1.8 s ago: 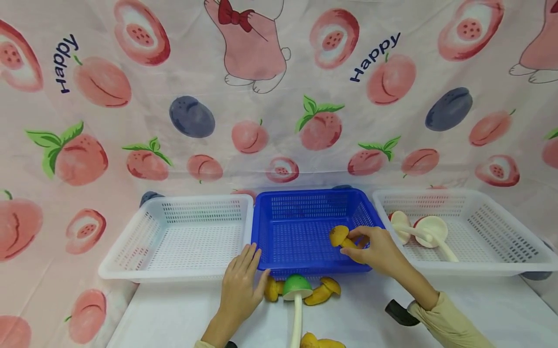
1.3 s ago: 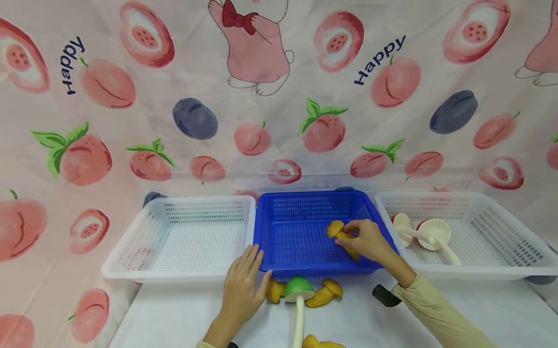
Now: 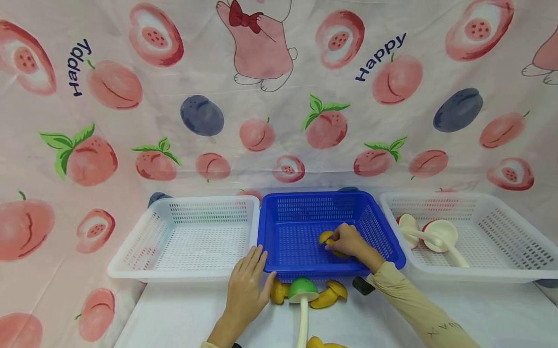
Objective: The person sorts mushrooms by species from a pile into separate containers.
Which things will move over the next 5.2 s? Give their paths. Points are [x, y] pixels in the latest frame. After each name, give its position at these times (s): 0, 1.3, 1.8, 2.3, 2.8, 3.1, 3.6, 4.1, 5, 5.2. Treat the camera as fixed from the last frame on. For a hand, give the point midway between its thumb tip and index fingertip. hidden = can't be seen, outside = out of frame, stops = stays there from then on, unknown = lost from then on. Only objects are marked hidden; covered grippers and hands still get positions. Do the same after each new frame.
right hand: [334, 244] [335, 246] [334, 244] [337, 254] [340, 268] [341, 282] [338, 304] [333, 322] outside outside

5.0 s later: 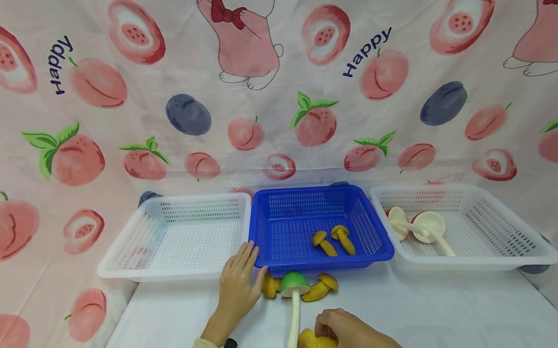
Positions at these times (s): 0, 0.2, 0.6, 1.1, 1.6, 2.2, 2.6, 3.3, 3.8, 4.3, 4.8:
yellow toy mushroom: [316, 340] [317, 340] [317, 331] [317, 306] [315, 284] [309, 255] [306, 243] [299, 239] [297, 243] [295, 254] [296, 256]
right hand: [318, 346] [317, 345] [320, 334] [321, 309] [321, 285] [315, 259] [311, 248] [304, 242] [302, 246] [304, 247] [309, 241]

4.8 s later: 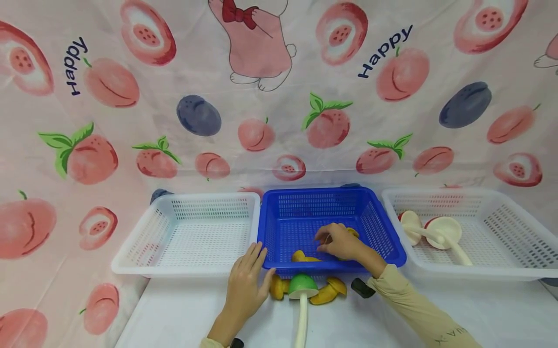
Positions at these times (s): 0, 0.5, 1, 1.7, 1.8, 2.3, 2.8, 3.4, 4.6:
yellow toy mushroom: [280, 287] [280, 287] [280, 287] [281, 287] [280, 288] [276, 287] [269, 287] [267, 283] [282, 246]
left hand: [271, 259] [275, 273] [274, 292] [281, 290] [282, 288] [277, 287] [266, 290] [263, 286] [276, 247]
right hand: [318, 244] [346, 239] [379, 247] [391, 250] stops

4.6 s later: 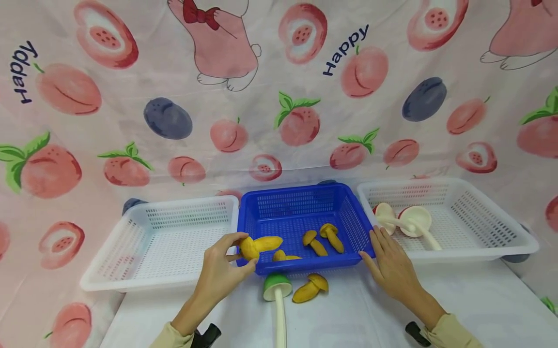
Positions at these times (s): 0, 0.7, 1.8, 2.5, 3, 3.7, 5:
yellow toy mushroom: [259, 246] [263, 234] [275, 237] [275, 243] stops
left hand: [254, 248] [260, 235] [272, 234] [272, 238] [274, 239] [277, 255] [310, 286]

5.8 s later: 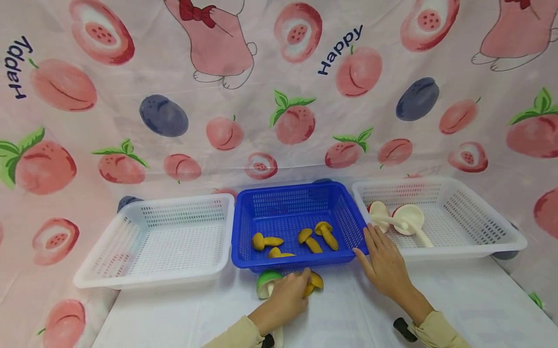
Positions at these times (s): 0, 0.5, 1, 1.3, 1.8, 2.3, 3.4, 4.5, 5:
yellow toy mushroom: [311, 284] [311, 286] [310, 286] [310, 284] [309, 273] [304, 254] [294, 236] [295, 227] [295, 231]
left hand: [308, 291] [309, 293] [308, 294] [309, 293] [309, 281] [304, 264] [295, 242] [299, 232] [298, 235]

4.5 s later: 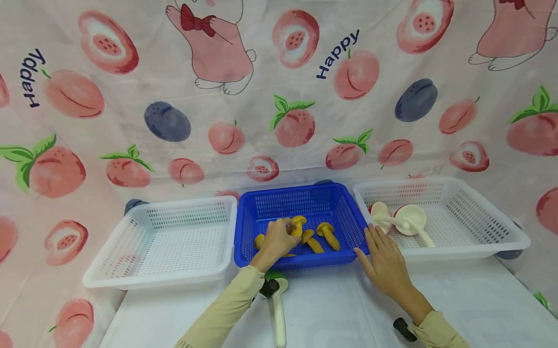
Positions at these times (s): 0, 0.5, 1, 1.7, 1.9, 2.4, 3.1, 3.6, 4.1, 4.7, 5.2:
yellow toy mushroom: [296, 228] [297, 232] [295, 238] stops
green-capped mushroom with long white stem: [277, 302] [277, 302] [277, 302] [277, 302] [277, 302] [277, 302] [277, 302] [277, 302] [277, 302] [272, 293] [268, 294]
left hand: [300, 232] [300, 236] [293, 245] [298, 241] [298, 244] [288, 256] [280, 281] [277, 304] [278, 316] [286, 315] [274, 314]

